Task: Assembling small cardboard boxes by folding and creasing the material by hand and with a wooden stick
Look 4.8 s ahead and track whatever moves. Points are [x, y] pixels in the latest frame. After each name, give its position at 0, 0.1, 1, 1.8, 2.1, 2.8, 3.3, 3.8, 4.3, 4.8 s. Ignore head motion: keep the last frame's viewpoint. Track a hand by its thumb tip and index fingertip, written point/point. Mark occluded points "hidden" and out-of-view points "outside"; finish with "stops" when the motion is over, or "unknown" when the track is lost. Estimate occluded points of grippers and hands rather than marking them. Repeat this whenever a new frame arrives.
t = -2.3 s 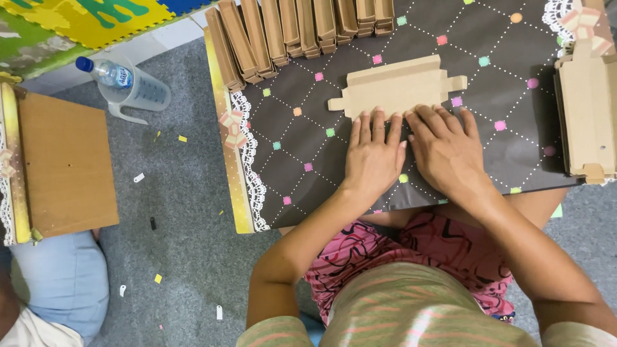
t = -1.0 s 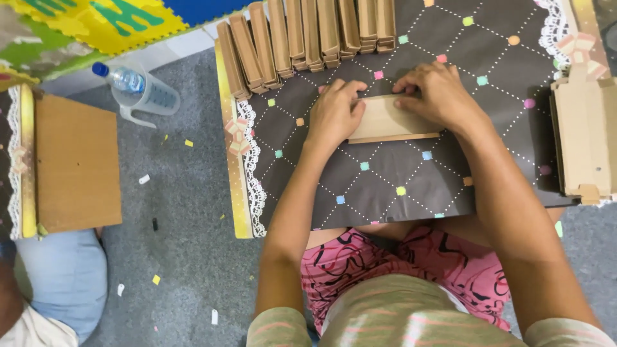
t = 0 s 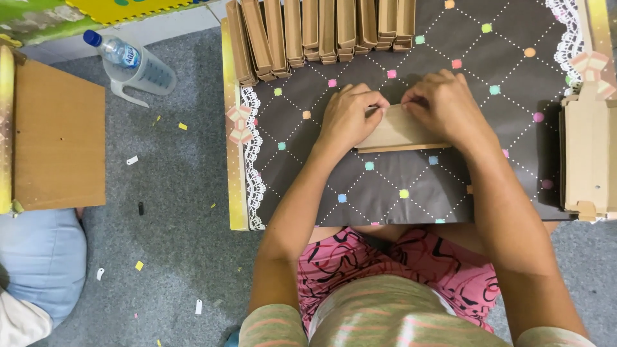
left hand: [379, 112]/[382, 110] [380, 111]/[381, 111] [376, 120]/[381, 111] [375, 129]/[378, 113] [372, 126]/[381, 106] [374, 138]/[379, 135] [383, 143]/[376, 136] [383, 139]/[390, 129] [397, 168]/[389, 129] [395, 162]/[393, 128]
right hand: [407, 109]/[409, 103] [405, 107]/[408, 101] [409, 114]/[412, 119] [422, 109]/[423, 105] [419, 108]/[418, 106] [418, 130]/[418, 130] [419, 145]/[425, 137] [412, 140]/[403, 129] [406, 157]/[422, 122] [410, 142]/[413, 139]

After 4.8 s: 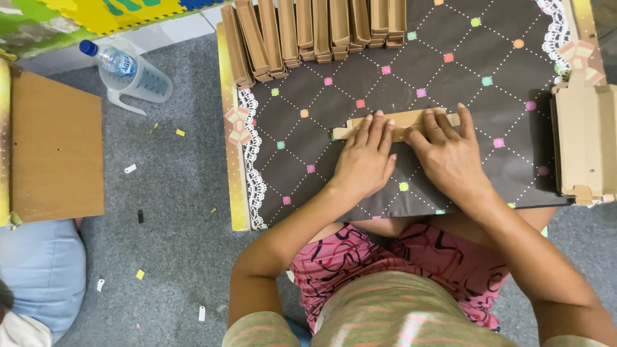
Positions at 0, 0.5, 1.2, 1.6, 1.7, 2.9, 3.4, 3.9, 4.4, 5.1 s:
small brown cardboard box blank: [399, 126] [398, 121] [398, 123] [397, 124] [397, 123] [403, 137] stops
left hand: [394, 158]/[391, 124] [381, 130]/[384, 130] [384, 131]/[387, 118] [384, 128]/[383, 128] [383, 131]/[383, 129] [398, 119]/[402, 89] [397, 121]/[388, 80] [399, 120]/[396, 89] stops
right hand: [408, 136]/[411, 134] [411, 126]/[415, 118] [413, 122]/[415, 117] [407, 126]/[411, 118] [406, 124]/[410, 118] [405, 106]/[404, 87] [409, 104]/[405, 94] [408, 102]/[407, 92] [414, 82]/[409, 97] [405, 94]/[406, 90]

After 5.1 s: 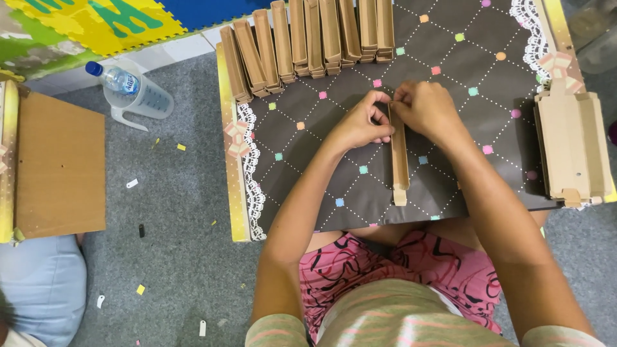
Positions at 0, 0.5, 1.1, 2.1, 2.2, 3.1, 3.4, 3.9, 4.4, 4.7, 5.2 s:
small brown cardboard box blank: [399, 147] [402, 149] [423, 129] [400, 116] [396, 124] [387, 141] [388, 141] [389, 143] [390, 144] [394, 142] [407, 139]
left hand: [391, 132]/[390, 103] [393, 133]/[391, 104] [376, 128]/[379, 101] [394, 132]/[392, 102] [388, 124]/[386, 98] [381, 127]/[387, 99] [385, 127]/[384, 90] [386, 127]/[391, 98] [385, 128]/[387, 99] [388, 127]/[387, 97] [375, 114]/[378, 104]
right hand: [397, 105]/[398, 101] [401, 106]/[397, 104] [385, 124]/[394, 105] [404, 101]/[410, 104] [400, 110]/[405, 110] [396, 103]/[403, 90] [397, 103]/[397, 99] [394, 104]/[396, 103] [397, 105]/[394, 100] [395, 102]/[392, 98] [386, 128]/[387, 97]

